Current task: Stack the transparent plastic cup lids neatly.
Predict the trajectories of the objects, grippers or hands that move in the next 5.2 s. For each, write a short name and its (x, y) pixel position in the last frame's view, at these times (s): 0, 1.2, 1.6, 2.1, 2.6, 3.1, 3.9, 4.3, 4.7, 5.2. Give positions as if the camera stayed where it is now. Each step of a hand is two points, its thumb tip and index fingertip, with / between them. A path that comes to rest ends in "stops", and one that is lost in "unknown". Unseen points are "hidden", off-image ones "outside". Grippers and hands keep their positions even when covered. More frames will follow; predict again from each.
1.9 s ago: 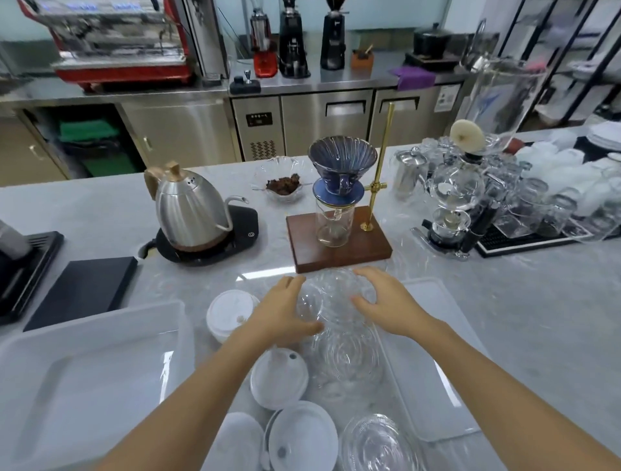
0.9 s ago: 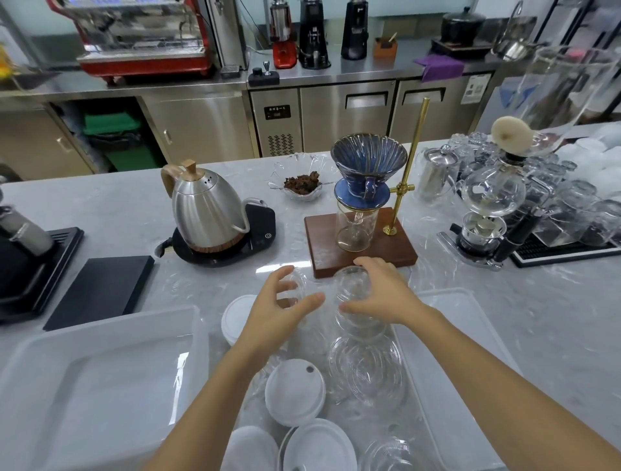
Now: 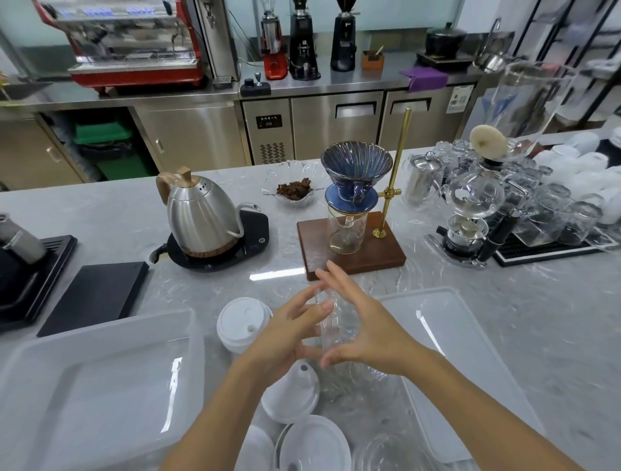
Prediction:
transparent plastic cup lid: (322, 320) (298, 313) (313, 320) (315, 321) (297, 323) (291, 326) (296, 331) (301, 331) (305, 337) (323, 335)
transparent plastic cup lid: hidden (346, 296) (341, 314) (327, 321) hidden hidden hidden hidden hidden hidden
transparent plastic cup lid: hidden hidden hidden hidden (354, 308) (351, 312) (346, 324) (336, 325) (328, 343) (333, 335)
left hand: (336, 304)/(331, 282) (306, 288)/(298, 281) (320, 297)/(317, 286) (340, 310)/(322, 280) (322, 305)/(297, 284) (312, 306)/(289, 288) (316, 307)/(293, 289) (322, 307)/(301, 289) (331, 318)/(316, 297) (343, 314)/(334, 299)
right hand: (309, 359)/(323, 261) (325, 313)/(345, 259) (341, 303)/(342, 274) (347, 298)/(323, 293) (354, 307)/(366, 283) (333, 325)/(347, 285) (331, 345)/(339, 301) (326, 354)/(324, 292) (319, 376)/(311, 283) (345, 305)/(317, 292)

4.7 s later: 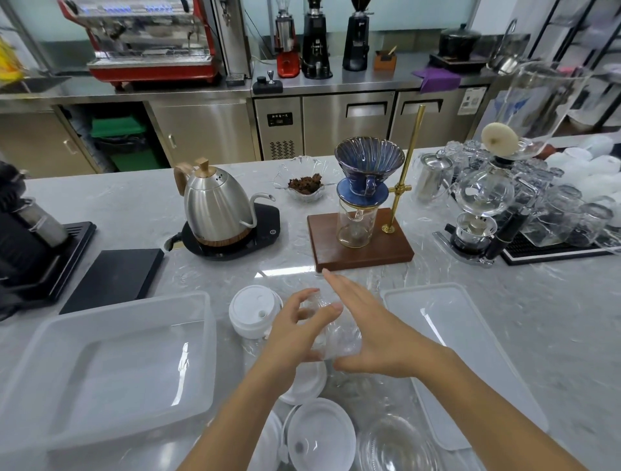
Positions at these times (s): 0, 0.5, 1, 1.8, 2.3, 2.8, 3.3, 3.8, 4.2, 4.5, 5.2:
transparent plastic cup lid: (315, 320) (333, 320) (331, 322) (318, 348) (312, 343) (321, 346) (332, 337) (338, 332) (339, 331) (329, 328) (346, 357)
transparent plastic cup lid: hidden hidden hidden (361, 348) (362, 339) (364, 341) (356, 329) (349, 329) hidden hidden hidden
left hand: (341, 303)/(326, 285) (353, 300)/(344, 287) (355, 307)/(335, 286) (340, 332)/(320, 310) (334, 331)/(316, 307) (350, 334)/(324, 305) (367, 334)/(335, 301) (372, 330)/(336, 299) (368, 329)/(340, 296) (355, 323)/(331, 301) (382, 355)/(342, 320)
right hand: (328, 358)/(323, 270) (355, 292)/(327, 280) (364, 301)/(330, 283) (352, 355)/(366, 314) (342, 339)/(360, 318) (358, 320)/(363, 306) (368, 317)/(358, 310) (370, 331)/(356, 306) (361, 334)/(343, 317) (333, 371)/(336, 314) (339, 393)/(345, 351)

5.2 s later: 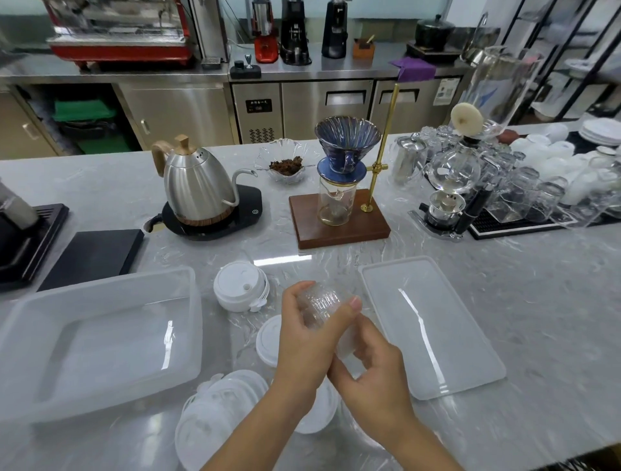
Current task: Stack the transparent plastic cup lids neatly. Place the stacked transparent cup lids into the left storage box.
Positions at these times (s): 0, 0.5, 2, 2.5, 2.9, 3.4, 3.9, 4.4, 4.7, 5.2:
transparent plastic cup lid: (328, 313) (376, 353) (373, 416) (388, 421) (393, 435) (363, 394) (210, 341) (121, 309) (156, 315) (165, 315)
pile of transparent cup lids: (372, 412) (372, 412) (372, 412) (394, 445) (394, 446) (366, 410) hidden hidden hidden hidden
left hand: (360, 306)/(324, 282) (356, 355)/(351, 333) (359, 442)/(346, 421) (378, 464)/(360, 388) outside/(387, 413) (371, 445)/(346, 367) (205, 359)/(197, 319) (121, 301)/(125, 303) (164, 307)/(136, 312) (171, 303)/(129, 315)
right hand: (322, 347)/(327, 307) (392, 362)/(399, 335) (389, 400)/(385, 383) (409, 445)/(403, 379) (388, 470)/(394, 402) (371, 442)/(378, 371) (218, 353)/(229, 309) (169, 274)/(178, 260) (194, 299)/(201, 282) (195, 302)/(196, 295)

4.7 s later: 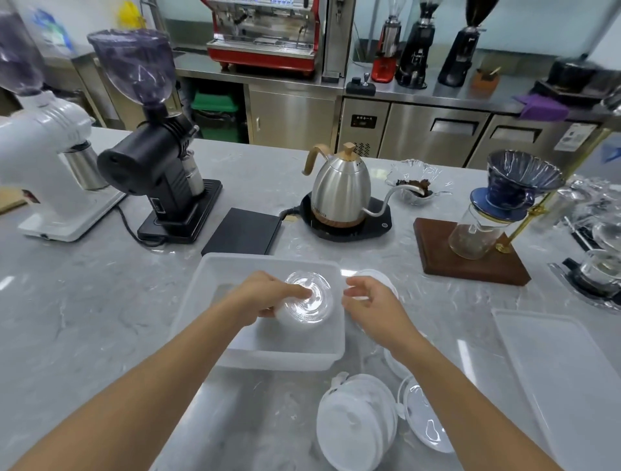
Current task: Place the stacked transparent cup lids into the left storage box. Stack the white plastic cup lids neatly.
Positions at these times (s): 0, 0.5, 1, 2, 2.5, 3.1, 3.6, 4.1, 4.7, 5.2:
white plastic cup lid: (430, 415) (430, 415) (430, 415) (430, 415) (430, 415) (444, 415) (462, 384) (428, 358) (393, 336) (419, 344)
white plastic cup lid: (398, 359) (398, 359) (398, 359) (398, 359) (398, 359) (398, 359) (398, 359) (398, 359) (408, 346) (448, 351)
left hand: (312, 295)/(287, 292) (313, 292)/(279, 293) (307, 277)/(288, 287) (301, 299)/(297, 279) (385, 341)/(392, 350) (404, 364)/(410, 383) (450, 376)/(423, 331) (457, 387)/(436, 337) (420, 353)/(392, 304) (448, 373)/(419, 307)
right hand: (342, 295)/(345, 281) (341, 299)/(339, 292) (344, 297)/(343, 289) (424, 323)/(419, 312) (470, 366)/(466, 351) (430, 459)/(435, 387) (449, 424)/(455, 362) (419, 405)/(428, 347) (405, 369)/(426, 312) (454, 402)/(473, 313)

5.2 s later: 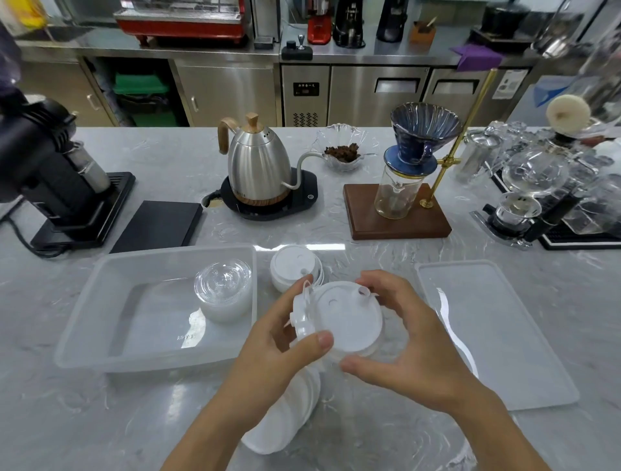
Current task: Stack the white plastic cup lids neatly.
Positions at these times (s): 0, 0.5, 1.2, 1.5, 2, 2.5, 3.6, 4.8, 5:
white plastic cup lid: (305, 319) (306, 330) (308, 342) (310, 347) (304, 354) (299, 350) (215, 376) (205, 430) (203, 429)
white plastic cup lid: (345, 318) (362, 334) (338, 347) (330, 347) (322, 353) (317, 349) (226, 371) (216, 427) (215, 426)
pile of white cup lids: (286, 413) (286, 413) (286, 413) (286, 413) (286, 413) (286, 413) (286, 413) (272, 404) (272, 400)
left hand: (334, 342)/(317, 278) (329, 345)/(320, 287) (322, 339)/(338, 301) (323, 353)/(340, 307) (322, 350)/(333, 307) (328, 358)/(323, 292) (222, 354)/(248, 312) (224, 415)/(219, 368) (226, 414)/(220, 366)
right hand: (339, 370)/(358, 278) (348, 386)/(370, 294) (316, 414)/(325, 294) (307, 423)/(311, 296) (308, 424)/(301, 302) (302, 424)/(302, 295) (260, 420)/(264, 319) (271, 461)/(255, 371) (268, 461)/(260, 350)

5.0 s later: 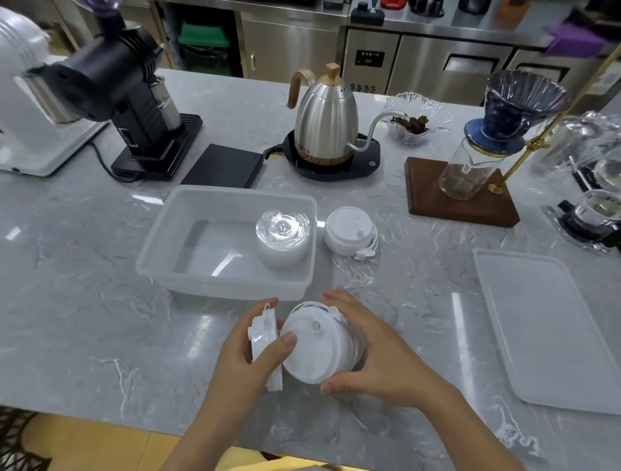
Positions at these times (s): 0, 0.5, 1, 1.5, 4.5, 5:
white plastic cup lid: (266, 348) (301, 333) (332, 317) (336, 314) hidden hidden
pile of white cup lids: (319, 343) (352, 325) (402, 301) (377, 318) hidden hidden
left hand: (288, 340)/(278, 301) (334, 332)/(327, 287) (349, 306)/(354, 275) (360, 293)/(366, 273) unknown
right hand: (315, 391)/(317, 295) (337, 358)/(347, 274) (385, 317)/(395, 252) (344, 365)/(364, 268) unknown

